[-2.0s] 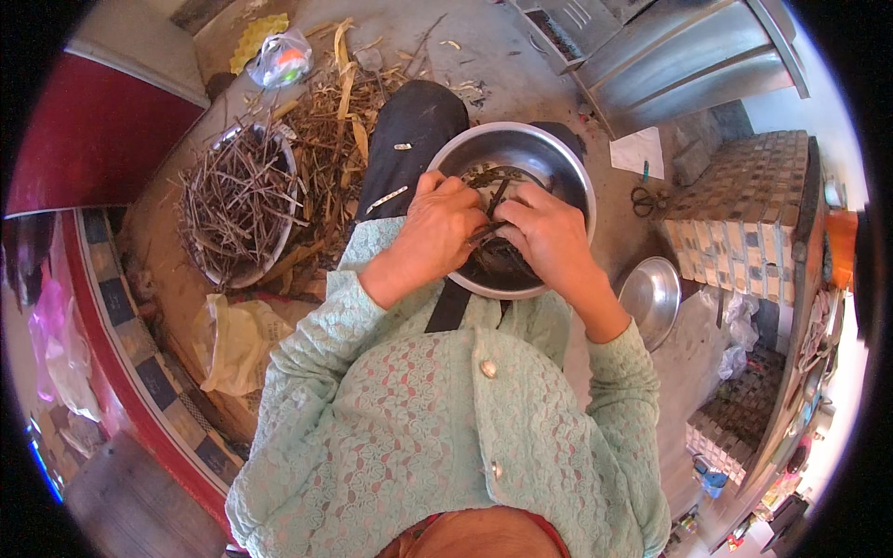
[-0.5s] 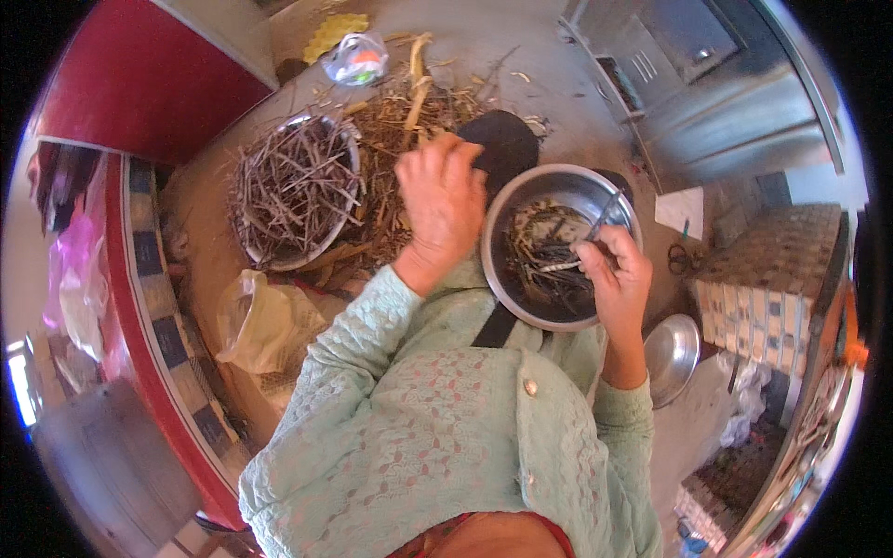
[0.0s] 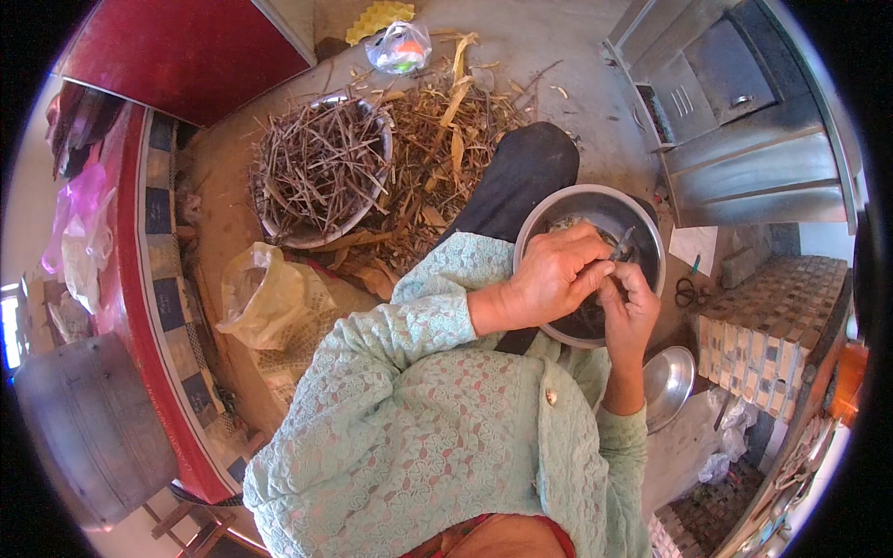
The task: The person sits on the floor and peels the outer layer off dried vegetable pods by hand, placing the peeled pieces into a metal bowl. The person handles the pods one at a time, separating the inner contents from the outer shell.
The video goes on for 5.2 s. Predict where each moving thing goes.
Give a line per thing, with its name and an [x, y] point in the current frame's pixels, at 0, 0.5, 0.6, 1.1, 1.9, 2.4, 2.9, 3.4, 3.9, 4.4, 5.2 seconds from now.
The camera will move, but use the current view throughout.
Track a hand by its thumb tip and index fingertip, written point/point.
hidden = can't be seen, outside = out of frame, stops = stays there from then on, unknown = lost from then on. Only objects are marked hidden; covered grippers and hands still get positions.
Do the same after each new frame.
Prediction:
dark dried bean pod: [621, 248] [602, 261] [602, 265] [590, 289] [588, 294] [591, 295] [588, 287] [588, 288] [596, 282] [609, 268] [599, 274]
left hand: [606, 267]/[602, 258] [592, 274]/[585, 274] [592, 280]/[586, 279] [592, 286]/[587, 296] [592, 288]/[582, 295] [594, 286]/[592, 289] [590, 288]/[592, 288] [586, 287]/[587, 291] [589, 284]/[587, 286] [591, 289]/[596, 282] [591, 290]/[583, 293]
right hand: [599, 277]/[605, 276] [599, 275]/[603, 268] [600, 276]/[603, 274] [600, 280]/[602, 285] [604, 276]/[594, 286] [611, 271]/[601, 278] [597, 274]/[595, 281] [592, 277]/[594, 293] [613, 271]/[601, 281] [607, 276]/[608, 276] [598, 276]/[602, 282]

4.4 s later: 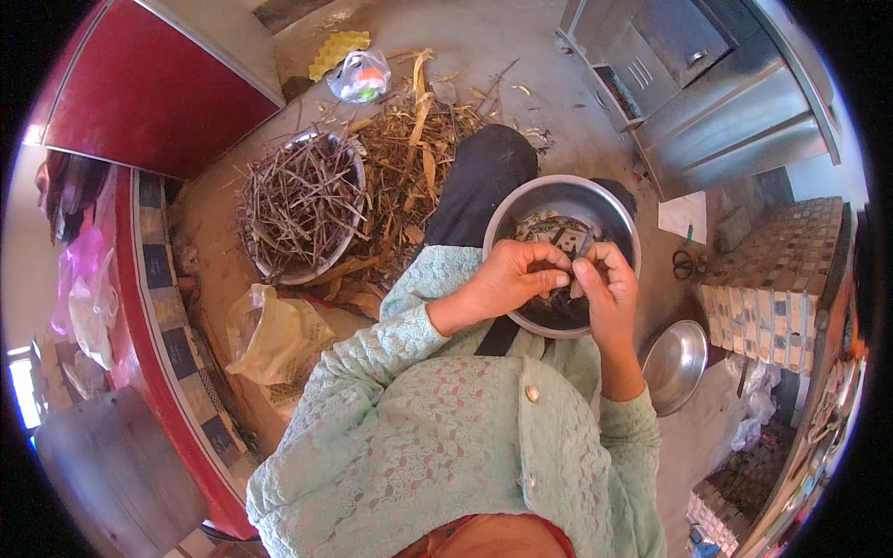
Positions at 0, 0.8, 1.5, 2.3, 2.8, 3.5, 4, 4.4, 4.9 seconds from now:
dark dried bean pod: [580, 255] [571, 263] [568, 255] [571, 265] [557, 265] [579, 258] [586, 260] [576, 264] [569, 267]
left hand: [566, 280]/[571, 271] [566, 280]/[558, 285] [556, 272]/[555, 266] [552, 266]/[556, 273] [544, 266]/[545, 270] [547, 273]/[565, 248] [540, 250]/[553, 254] [551, 252]/[563, 252] [558, 259]/[565, 255]
right hand: [579, 263]/[581, 263] [569, 266]/[576, 271] [571, 275]/[580, 267] [568, 273]/[564, 255] [553, 272]/[557, 265] [575, 263]/[579, 258] [588, 260]/[593, 258] [563, 269]/[575, 264] [558, 273]/[567, 271]

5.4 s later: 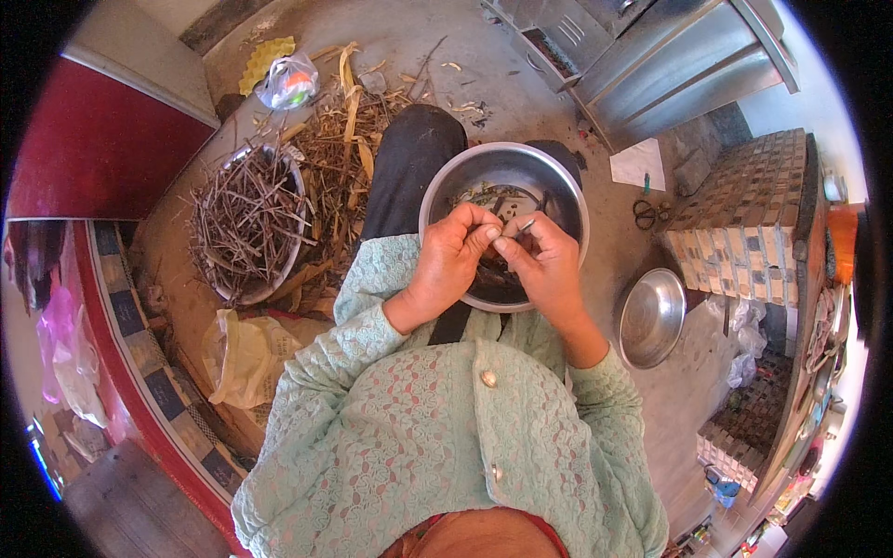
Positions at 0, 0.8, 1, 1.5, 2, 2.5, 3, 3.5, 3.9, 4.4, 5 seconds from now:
dark dried bean pod: [513, 232] [538, 227] [539, 228] [540, 230] [474, 207] hidden hidden hidden hidden hidden hidden
pale split pod shell: hidden hidden hidden hidden hidden hidden hidden hidden [495, 255] [466, 216] hidden
left hand: [495, 228]/[493, 228] [462, 204]/[475, 206] [464, 205]/[477, 205] [470, 203]/[484, 202] [461, 215]/[465, 192] [374, 202]/[361, 179] [470, 250]/[466, 245] [461, 230]/[455, 224] [467, 237]/[465, 229] [434, 229]/[434, 218] [458, 259]/[465, 246]
right hand: [500, 240]/[510, 237] [529, 230]/[528, 220] [535, 226]/[531, 219] [544, 225]/[539, 220] [493, 208]/[491, 187] [520, 247]/[515, 241] [512, 251]/[515, 243] [519, 252]/[525, 245] [515, 258]/[519, 250] [493, 233]/[503, 215] [502, 248]/[508, 242]

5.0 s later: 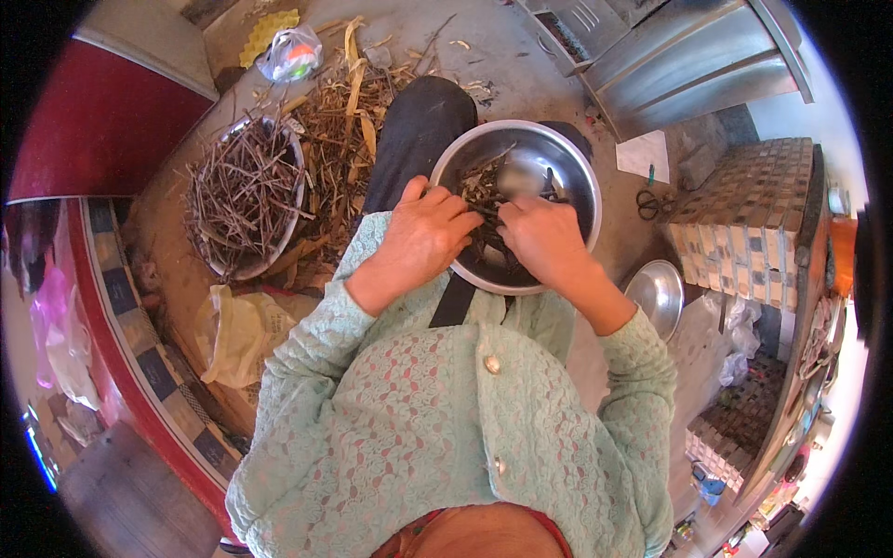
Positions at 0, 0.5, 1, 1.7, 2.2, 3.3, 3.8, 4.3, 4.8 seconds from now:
dark dried bean pod: hidden [559, 216] [550, 218] [527, 223] [511, 223] [500, 218] [508, 215] [509, 213] [518, 204]
left hand: [463, 238]/[472, 224] [472, 239]/[475, 233] [479, 208]/[485, 207] [511, 230]/[516, 219] [507, 240]/[511, 237] [497, 236]/[499, 237] [500, 235]/[500, 239] [499, 233]/[495, 230] [506, 221]/[500, 223]
right hand: [509, 228]/[516, 223] [555, 182]/[556, 185] [565, 176]/[550, 180] [536, 194]/[542, 207] [507, 220]/[516, 223] [497, 222]/[508, 227] [503, 222]/[511, 230] [501, 223]/[511, 227] [508, 215]/[519, 223]

